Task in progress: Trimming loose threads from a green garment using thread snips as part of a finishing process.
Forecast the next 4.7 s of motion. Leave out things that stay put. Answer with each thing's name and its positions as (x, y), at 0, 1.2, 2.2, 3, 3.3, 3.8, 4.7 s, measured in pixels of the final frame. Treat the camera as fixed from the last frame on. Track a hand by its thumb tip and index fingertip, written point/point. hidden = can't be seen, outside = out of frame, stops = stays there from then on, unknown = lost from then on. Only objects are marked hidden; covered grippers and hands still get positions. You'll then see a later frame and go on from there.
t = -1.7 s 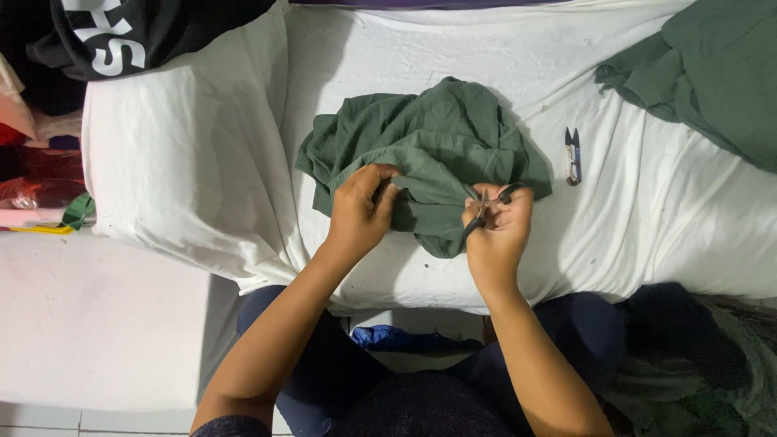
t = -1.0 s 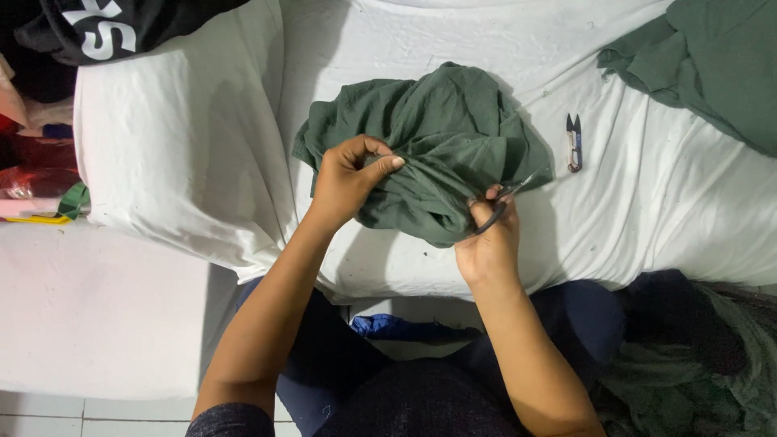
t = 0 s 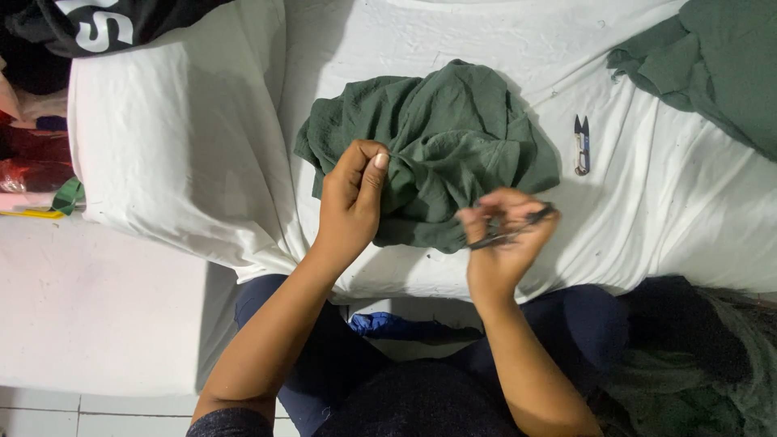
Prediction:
green garment: (427, 148) (410, 156) (414, 116) (421, 114) stops
black-handled scissors: (512, 228) (444, 182) (487, 172) (431, 171) (417, 214) (408, 211) (410, 215)
left hand: (376, 155)/(391, 167) (307, 174)/(321, 153) (297, 150)/(319, 144) (296, 140)/(318, 145) (286, 146)/(308, 126) (364, 203)/(377, 153) (349, 185)/(344, 155)
right hand: (462, 202)/(518, 208) (458, 201)/(468, 172) (451, 168)/(484, 146) (410, 171)/(431, 161) (388, 237)/(404, 209) (397, 206)/(417, 201) (398, 223)/(413, 207)

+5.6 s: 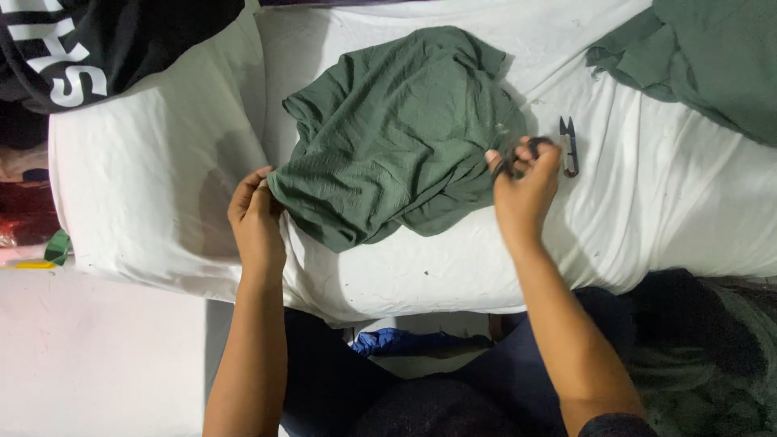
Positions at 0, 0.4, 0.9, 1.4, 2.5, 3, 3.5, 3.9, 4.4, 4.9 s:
green garment: (401, 136) (412, 121) (391, 134) (399, 133) (415, 133) (422, 139) (404, 150) (402, 152) (406, 144) (398, 144)
black-handled scissors: (516, 158) (416, 184) (554, 125) (533, 136) (503, 138) (460, 154) (504, 147) (535, 141) (457, 183) (409, 184)
left hand: (267, 188)/(273, 173) (388, 209)/(376, 174) (263, 165)/(260, 152) (365, 169)/(367, 157) (417, 93)/(359, 76) (385, 193)/(334, 140) (317, 220)/(264, 177) (379, 248)/(355, 207) (387, 171)/(388, 158) (382, 191)/(371, 143)
right hand: (493, 149)/(528, 143) (413, 189)/(419, 174) (521, 123)/(539, 123) (495, 147)/(530, 123) (477, 139)/(479, 142) (437, 161)/(460, 130) (481, 158)/(505, 145) (512, 146)/(535, 134) (425, 194)/(445, 181) (416, 190)/(424, 170)

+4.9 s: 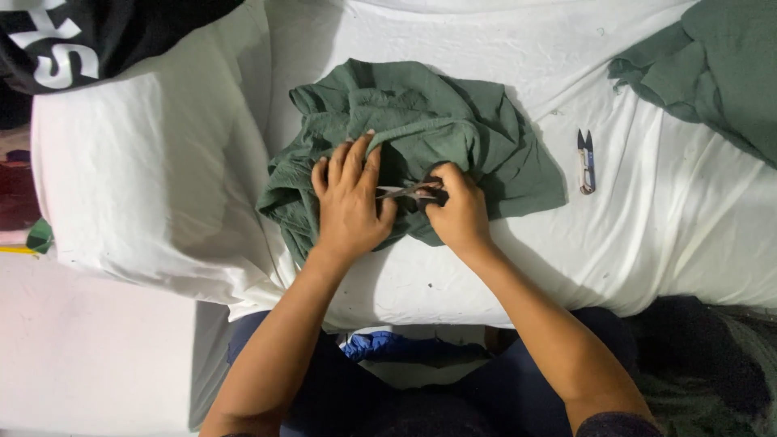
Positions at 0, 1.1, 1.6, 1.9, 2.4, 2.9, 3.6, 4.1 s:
black-handled scissors: (415, 191) (458, 184) (469, 185) (484, 184) (508, 181) (452, 211) (506, 191) (474, 185)
left hand: (388, 198)/(380, 147) (382, 213)/(404, 184) (395, 196)/(395, 201) (372, 190)/(379, 188) (440, 224)/(425, 218) (388, 186)/(393, 210) (379, 183)/(385, 205) (374, 180)/(392, 196)
right hand: (422, 197)/(432, 177) (447, 195)/(466, 180) (440, 189)/(467, 164) (456, 183)/(481, 168) (477, 177)/(502, 170) (444, 211)/(458, 201) (468, 185)/(506, 172) (453, 198)/(479, 176)

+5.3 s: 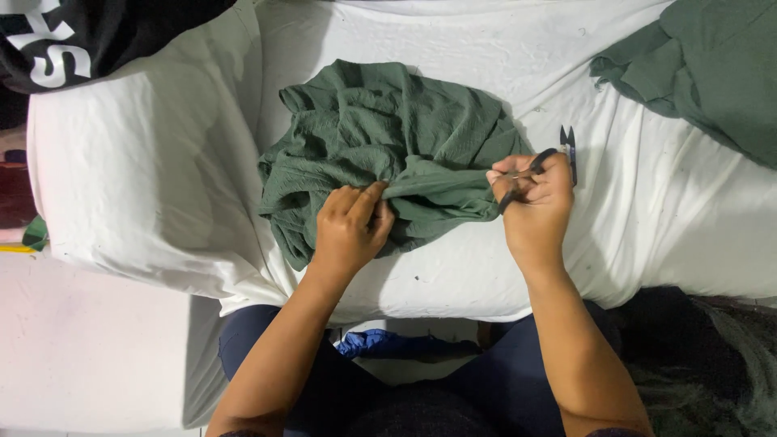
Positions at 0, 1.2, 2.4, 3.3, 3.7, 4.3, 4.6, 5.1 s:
green garment: (388, 155) (395, 157) (399, 118) (386, 167) (380, 170) (376, 163) stops
black-handled scissors: (522, 177) (522, 194) (675, 42) (526, 198) (527, 202) (405, 192) (479, 155) (515, 211)
left hand: (379, 200)/(385, 186) (367, 185)/(366, 185) (216, 62)/(212, 23) (313, 230)/(323, 210) (359, 239)/(367, 206) (383, 244)/(392, 224) (380, 239)/(388, 223) (383, 252)/(388, 228)
right hand: (490, 172)/(517, 170) (504, 209)/(529, 191) (611, 25)/outside (506, 205)/(530, 193) (506, 213)/(530, 204) (421, 198)/(423, 174) (451, 161)/(478, 155) (490, 229)/(502, 203)

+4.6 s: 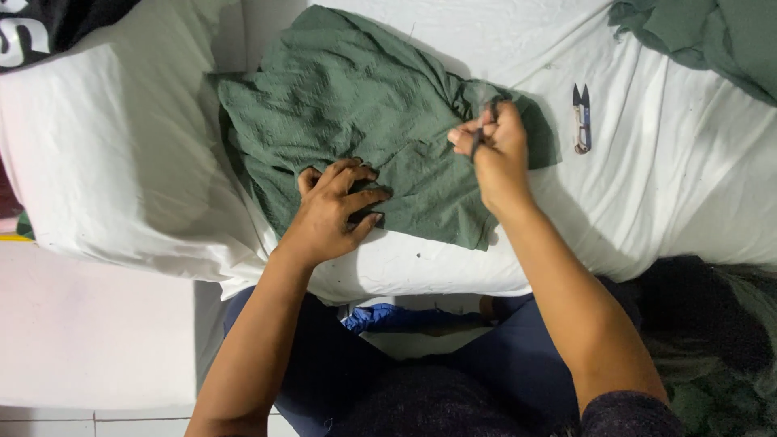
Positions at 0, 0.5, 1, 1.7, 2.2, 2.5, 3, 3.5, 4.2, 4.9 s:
green garment: (370, 127) (370, 132) (378, 134) (374, 126) (381, 141) (376, 135) (377, 133) (378, 131) (382, 133) (371, 125)
black-handled scissors: (483, 119) (522, 180) (507, 163) (576, 161) (618, 123) (578, 141) (544, 148) (573, 125) (571, 126) (434, 183)
left hand: (379, 215)/(386, 198) (383, 228)/(387, 202) (379, 208)/(382, 202) (371, 178)/(363, 175) (344, 153)/(354, 170) (329, 142)/(336, 151) (331, 142)/(339, 148) (310, 187)/(336, 160) (351, 185)/(347, 145) (359, 141)/(363, 169)
right hand: (452, 128)/(482, 120) (495, 200)/(508, 171) (514, 182)/(526, 153) (538, 170)/(573, 151) (573, 127)/(599, 126) (537, 144)/(575, 133) (525, 171)/(546, 144) (582, 153)/(603, 126) (547, 157)/(584, 130) (413, 194)/(437, 162)

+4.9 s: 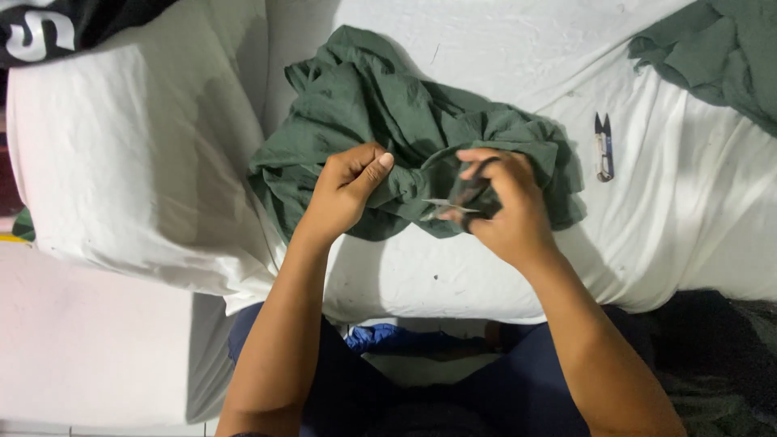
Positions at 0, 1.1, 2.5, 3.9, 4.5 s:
black-handled scissors: (463, 203) (484, 154) (479, 170) (484, 163) (529, 165)
left hand: (387, 155)/(388, 184) (404, 144)/(401, 141) (379, 148)/(382, 126) (398, 169)/(391, 174) (408, 175)/(398, 179)
right hand: (438, 213)/(468, 182) (457, 167)/(483, 140) (443, 182)/(479, 161) (459, 169)/(492, 153) (492, 156)/(532, 149)

